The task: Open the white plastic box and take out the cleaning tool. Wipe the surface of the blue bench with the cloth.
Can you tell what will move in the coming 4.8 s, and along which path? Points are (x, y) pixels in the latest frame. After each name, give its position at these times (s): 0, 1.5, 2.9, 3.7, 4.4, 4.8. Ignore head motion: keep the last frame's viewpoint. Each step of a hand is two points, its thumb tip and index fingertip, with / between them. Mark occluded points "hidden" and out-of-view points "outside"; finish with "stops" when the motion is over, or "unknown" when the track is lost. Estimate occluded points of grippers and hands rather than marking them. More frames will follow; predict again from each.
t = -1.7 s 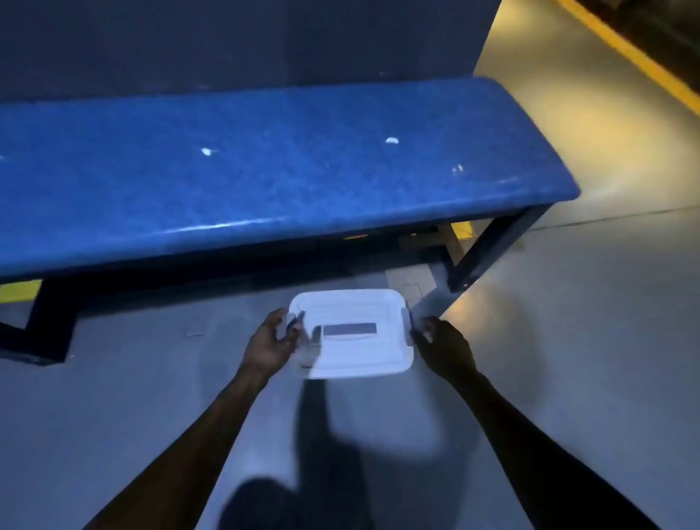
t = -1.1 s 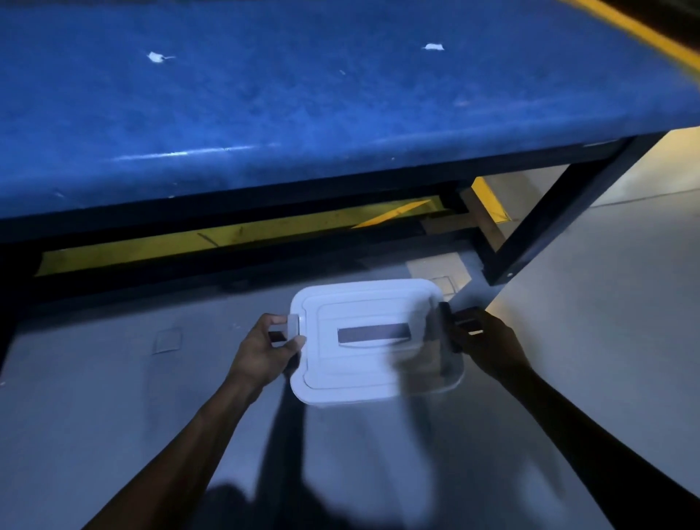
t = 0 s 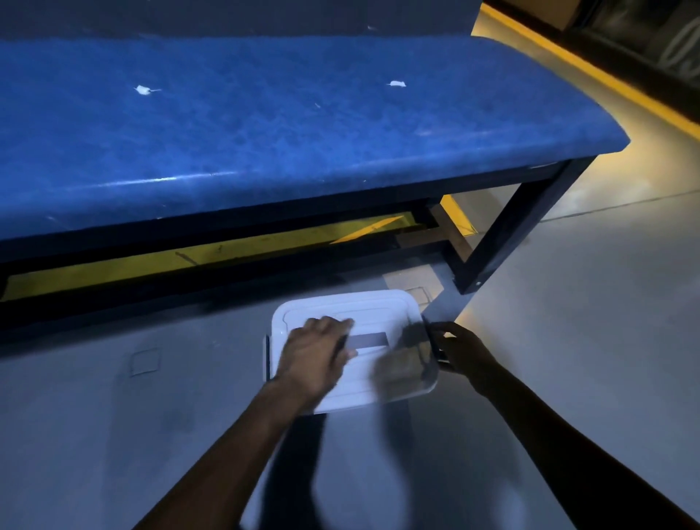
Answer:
white plastic lid with grey handle: (352, 348) (130, 456) (140, 420) stops
pink spray bottle: hidden (336, 373) (470, 302) (467, 374) (481, 383) hidden
blue cloth: hidden (359, 368) (359, 368) (374, 365) (302, 311) hidden
left hand: (350, 346)/(352, 322) (126, 465)/(133, 459) (260, 366)/(265, 350) (388, 373)/(367, 342) (296, 294)/(294, 276) outside
right hand: (430, 335)/(424, 333) (428, 343)/(424, 334) (448, 306)/(475, 286) (455, 419)/(477, 395) (425, 389)/(412, 383) (260, 114)/(261, 101)

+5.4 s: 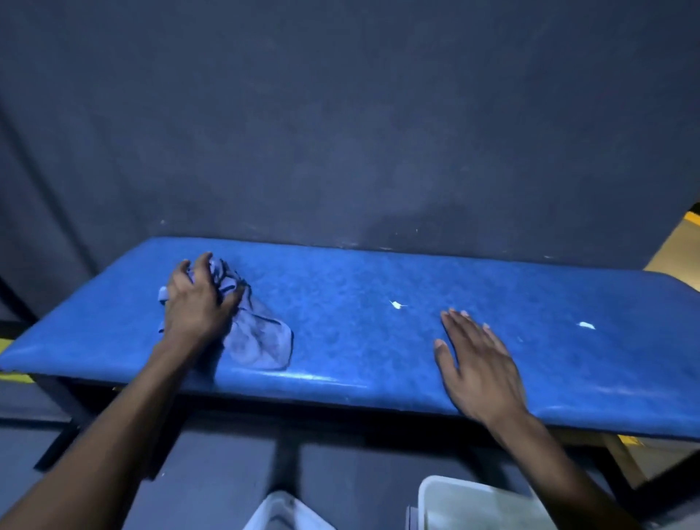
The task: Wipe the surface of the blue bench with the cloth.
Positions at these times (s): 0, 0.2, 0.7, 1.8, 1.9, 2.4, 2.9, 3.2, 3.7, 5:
blue cloth: (238, 319) (250, 292) (248, 321) (324, 348) (289, 311) (286, 314) (303, 327) (271, 296) (306, 324) (396, 351)
left hand: (239, 293)/(206, 261) (266, 263)/(243, 244) (249, 300)/(244, 278) (322, 327)/(325, 308) (294, 292)/(291, 276) (285, 298)/(283, 284) (326, 310)/(325, 300) (280, 283)/(273, 263) (301, 309)/(302, 282) (401, 327)/(402, 301)
right hand: (441, 343)/(447, 320) (440, 343)/(447, 318) (443, 342)/(446, 313) (438, 349)/(438, 318) (438, 349)/(438, 317) (437, 350)/(437, 318) (437, 350)/(436, 316) (437, 349)/(437, 316) (438, 349)/(438, 316) (460, 359)/(462, 322)

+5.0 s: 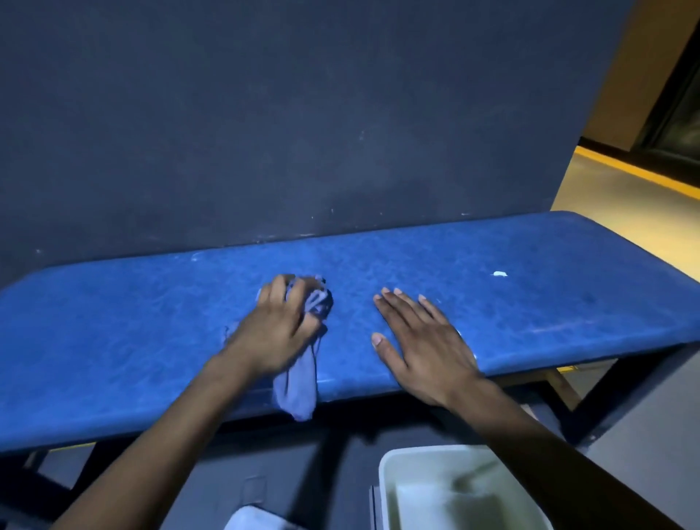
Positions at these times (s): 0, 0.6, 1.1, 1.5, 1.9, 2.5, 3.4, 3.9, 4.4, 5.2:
blue cloth: (295, 344) (249, 314) (271, 330) (305, 292) (234, 291) (247, 321) (279, 287) (248, 288) (309, 322) (488, 281)
left hand: (316, 315)/(316, 287) (261, 299)/(261, 273) (285, 317)/(292, 296) (323, 281)/(329, 267) (251, 273)/(246, 258) (263, 308)/(270, 284) (301, 269)/(293, 260) (273, 270)/(261, 257) (335, 311)/(328, 288) (528, 271)/(514, 253)
right hand: (379, 334)/(381, 296) (378, 335)/(381, 297) (378, 335)/(380, 295) (378, 335)/(380, 297) (379, 335)/(381, 297) (378, 334)/(380, 296) (379, 335)/(381, 297) (380, 336)/(380, 296) (381, 338)/(383, 294) (553, 315)/(556, 289)

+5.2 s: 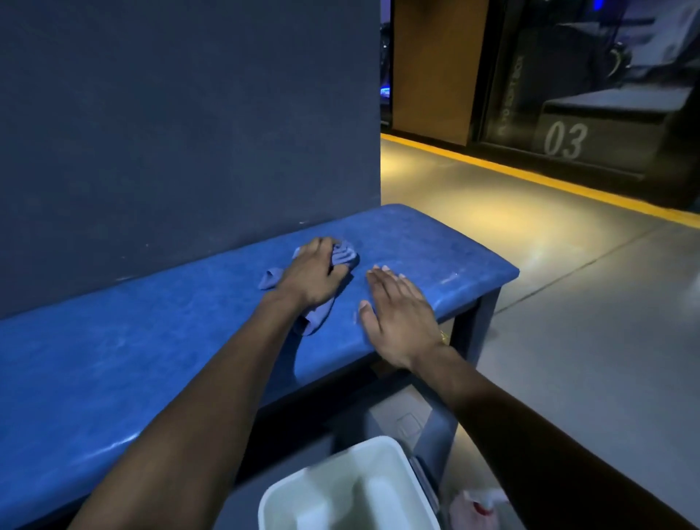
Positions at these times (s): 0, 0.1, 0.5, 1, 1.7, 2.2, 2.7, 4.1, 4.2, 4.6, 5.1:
blue cloth: (317, 283) (308, 296) (301, 273) (269, 273) (290, 290) (275, 268) (295, 272) (279, 315) (239, 329) (286, 307) (268, 285)
left hand: (346, 266)/(337, 251) (335, 284)/(328, 269) (326, 254)/(318, 240) (287, 251)/(279, 237) (317, 283)/(324, 260) (305, 257)/(305, 245) (320, 260)/(327, 246) (307, 300)/(313, 284) (266, 312)/(275, 294) (331, 295)/(329, 274) (307, 259)/(296, 254)

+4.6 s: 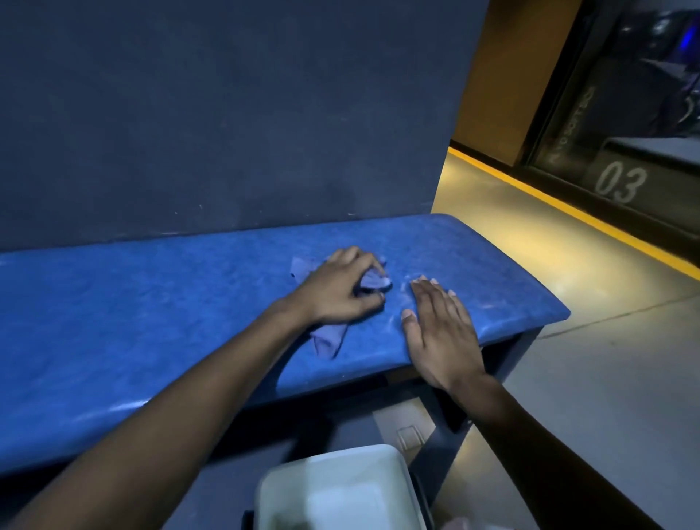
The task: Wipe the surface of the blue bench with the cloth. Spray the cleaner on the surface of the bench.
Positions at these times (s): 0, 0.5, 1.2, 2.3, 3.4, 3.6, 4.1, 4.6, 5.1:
pink spray bottle: (459, 525) (459, 525) (459, 525) (459, 525) outside outside (489, 468) (371, 391) (404, 401)
blue cloth: (337, 301) (318, 273) (324, 293) outside outside stops
left hand: (378, 297)/(378, 275) (359, 255)/(345, 246) (359, 273)/(359, 260) outside (244, 376)/(243, 339) (244, 359)/(234, 324) (243, 358)/(233, 317) (128, 368)/(131, 319) (134, 364)/(134, 314)
right hand: (409, 311)/(416, 285) (409, 311)/(415, 284) (409, 311)/(417, 283) (425, 333)/(433, 305) outside/(504, 529) (478, 520)/(490, 502) (500, 386)/(474, 391) (310, 307)/(309, 318) (355, 312)/(353, 341)

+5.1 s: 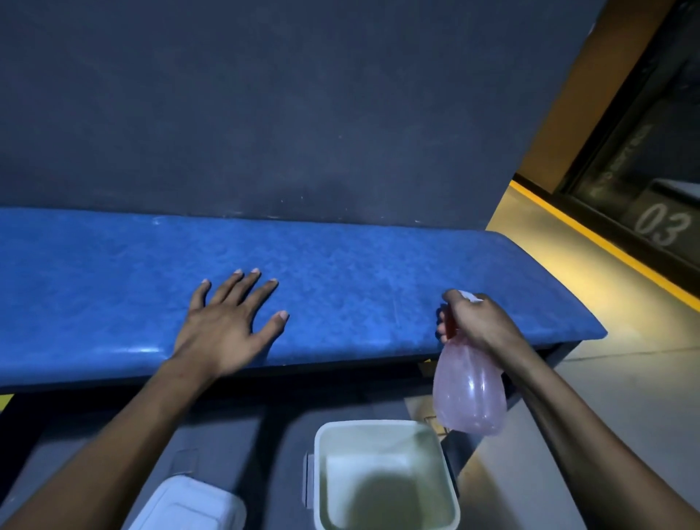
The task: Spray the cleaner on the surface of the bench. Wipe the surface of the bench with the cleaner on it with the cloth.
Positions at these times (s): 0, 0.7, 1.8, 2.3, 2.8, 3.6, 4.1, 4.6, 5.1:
pink spray bottle: (468, 377) (376, 387) (240, 404) (199, 407) (215, 431) outside outside outside hidden
blue cloth: outside outside outside outside outside outside outside outside (229, 344)
left hand: (281, 312)/(270, 277) (273, 311)/(266, 279) (93, 312)/(92, 281) (87, 309)/(82, 279) (86, 313)/(84, 283) outside outside outside (233, 344)/(224, 280)
right hand: (447, 300)/(441, 322) (333, 290)/(334, 321) (190, 304)/(189, 331) (151, 305)/(155, 338) (179, 318)/(190, 350) (486, 495)/(477, 500) outside (468, 517)/(475, 504) (322, 303)/(320, 285)

